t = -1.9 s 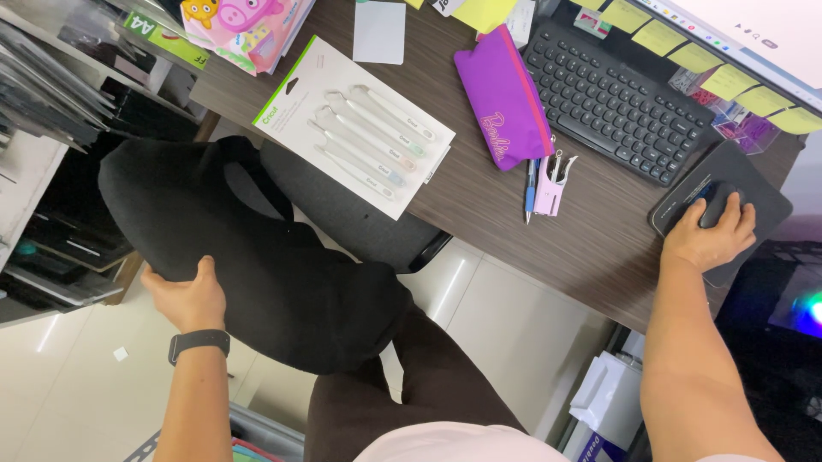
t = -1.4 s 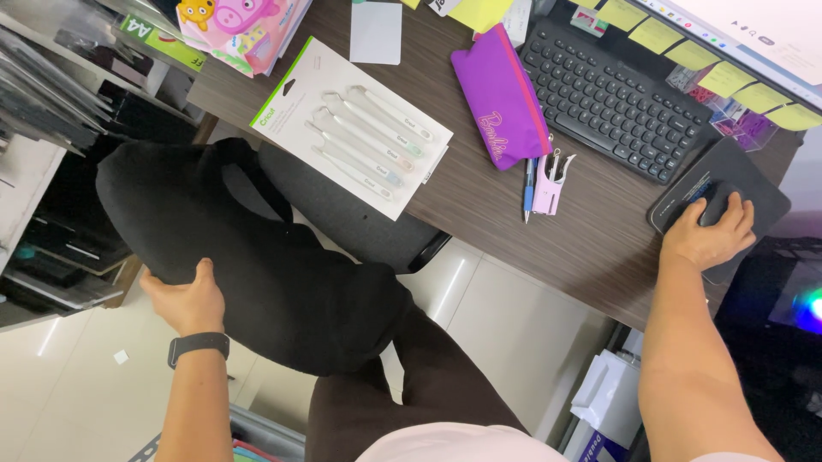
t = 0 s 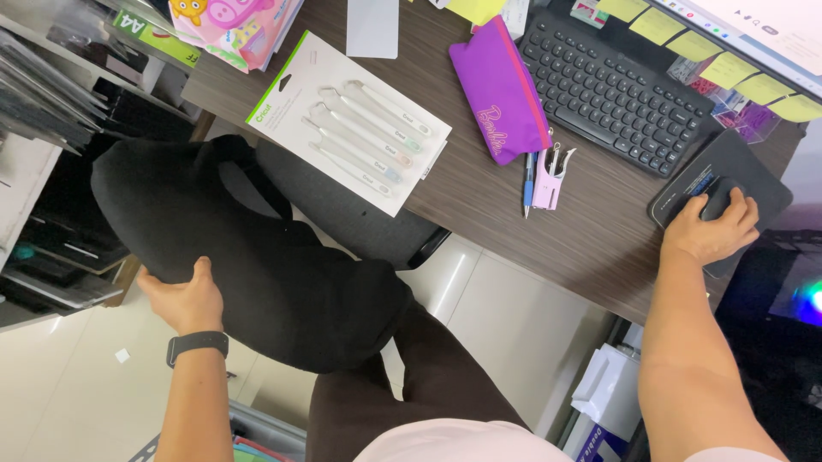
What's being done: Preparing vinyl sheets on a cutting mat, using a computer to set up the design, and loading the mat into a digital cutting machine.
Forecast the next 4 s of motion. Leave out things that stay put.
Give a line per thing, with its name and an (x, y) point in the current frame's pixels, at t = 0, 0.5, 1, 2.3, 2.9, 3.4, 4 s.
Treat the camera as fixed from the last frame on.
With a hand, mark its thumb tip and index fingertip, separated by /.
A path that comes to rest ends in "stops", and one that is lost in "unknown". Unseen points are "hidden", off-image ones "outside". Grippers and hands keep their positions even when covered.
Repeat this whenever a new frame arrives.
right hand: (709, 198)/(734, 190) (708, 198)/(734, 190) (711, 200)/(736, 190) (717, 195)/(752, 189) (715, 196)/(751, 187) (712, 195)/(742, 183) (712, 199)/(741, 188)

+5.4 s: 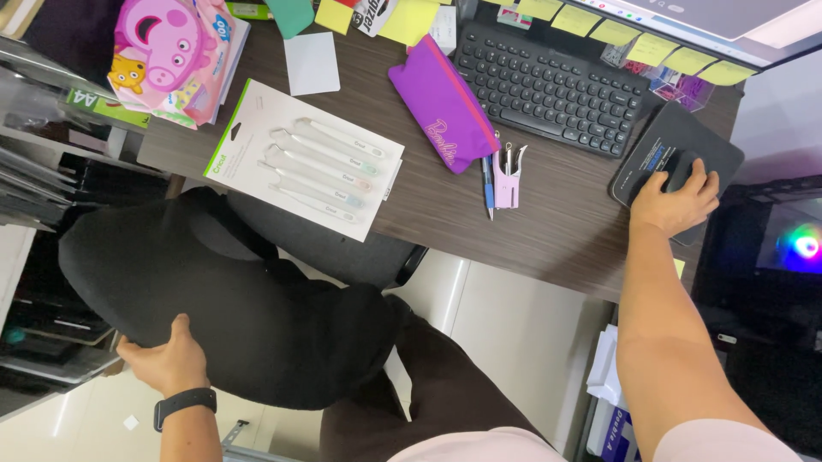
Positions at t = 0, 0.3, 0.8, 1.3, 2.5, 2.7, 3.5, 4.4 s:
black computer mouse: (678, 171) (677, 170) (664, 188) hidden hidden hidden hidden hidden
left hand: (178, 317)/(135, 326) (178, 316)/(133, 325) (177, 319)/(154, 337) (168, 348)/(163, 335) outside outside outside outside
right hand: (666, 176)/(696, 162) (665, 175)/(697, 161) (565, 201)/(611, 180) (102, 326)/(66, 302) outside outside outside outside

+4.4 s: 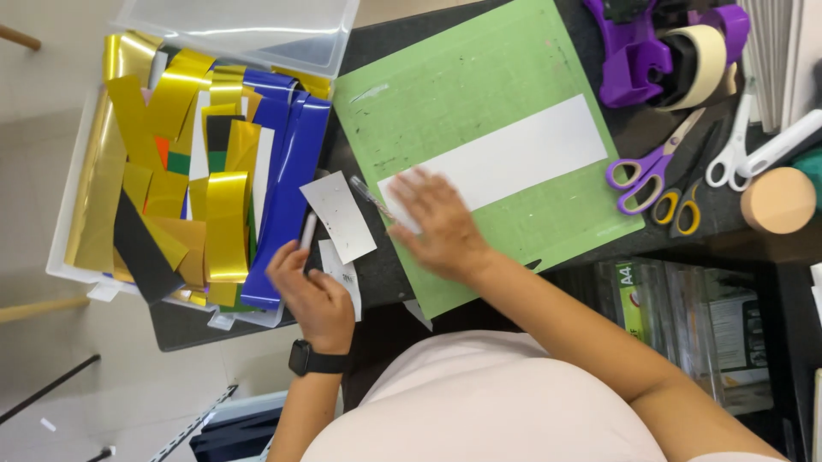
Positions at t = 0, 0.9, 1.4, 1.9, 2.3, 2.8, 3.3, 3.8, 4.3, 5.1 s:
clear plastic box of vinyl scraps: (195, 182) (195, 182) (195, 182) (195, 182) (195, 182) (210, 182) (250, 171) (251, 179) (211, 187) (211, 187)
pink craft pen: (376, 203) (370, 228) (366, 242) (366, 242) (366, 242) (366, 242) (366, 242) (366, 242) (366, 242) hidden
left hand: (311, 275)/(308, 253) (379, 241)/(397, 204) (458, 225)/(441, 179) (476, 242)/(433, 179) (520, 264)/(498, 192) (123, 231)/(118, 221) (77, 231)/(83, 230) (91, 267)/(96, 263) (257, 256)/(231, 230) outside
right hand: (388, 224)/(389, 187) (529, 151)/(551, 110) (531, 169)/(566, 119) (539, 176)/(569, 128) (537, 178)/(573, 127) (549, 174)/(582, 126) (431, 242)/(444, 186) (399, 258)/(404, 204) (435, 348)/(463, 309) outside

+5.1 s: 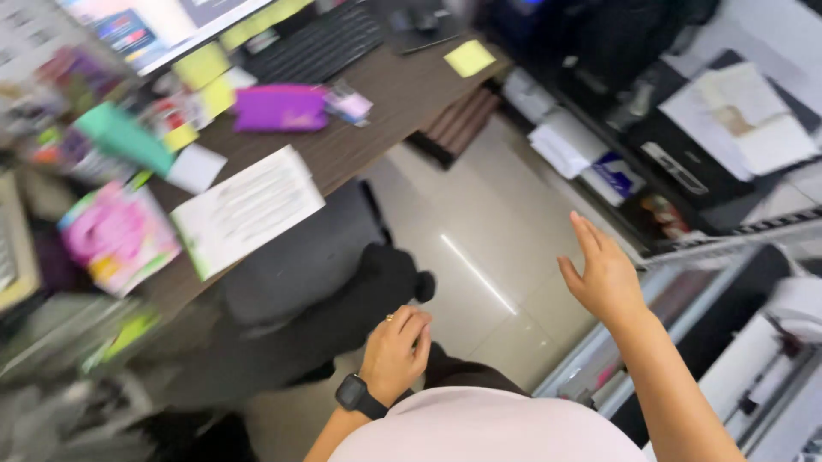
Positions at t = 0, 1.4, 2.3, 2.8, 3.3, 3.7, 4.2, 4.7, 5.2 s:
green cutting mat with short white sheet: hidden outside outside outside (400, 173) outside outside outside outside
left hand: (425, 327)/(431, 320) outside outside outside (432, 294)/(396, 289) outside outside outside outside
right hand: (564, 258)/(576, 216) outside outside outside (491, 58)/(470, 57) (345, 211)/(325, 197) (103, 458)/(96, 456) outside outside

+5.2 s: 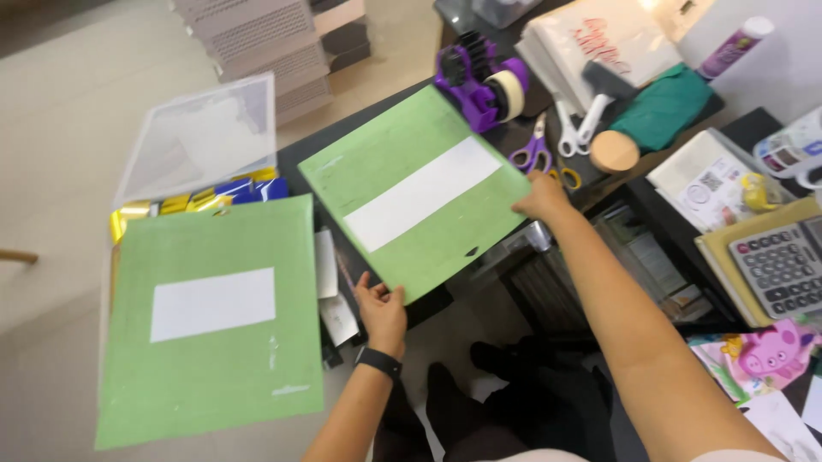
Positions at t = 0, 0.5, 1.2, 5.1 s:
green cutting mat with long white strip: (421, 191) (529, 271) outside hidden
left hand: (402, 289)/(365, 274) (472, 430)/(449, 376) outside unknown
right hand: (508, 209)/(524, 181) (604, 327)/(614, 304) outside unknown

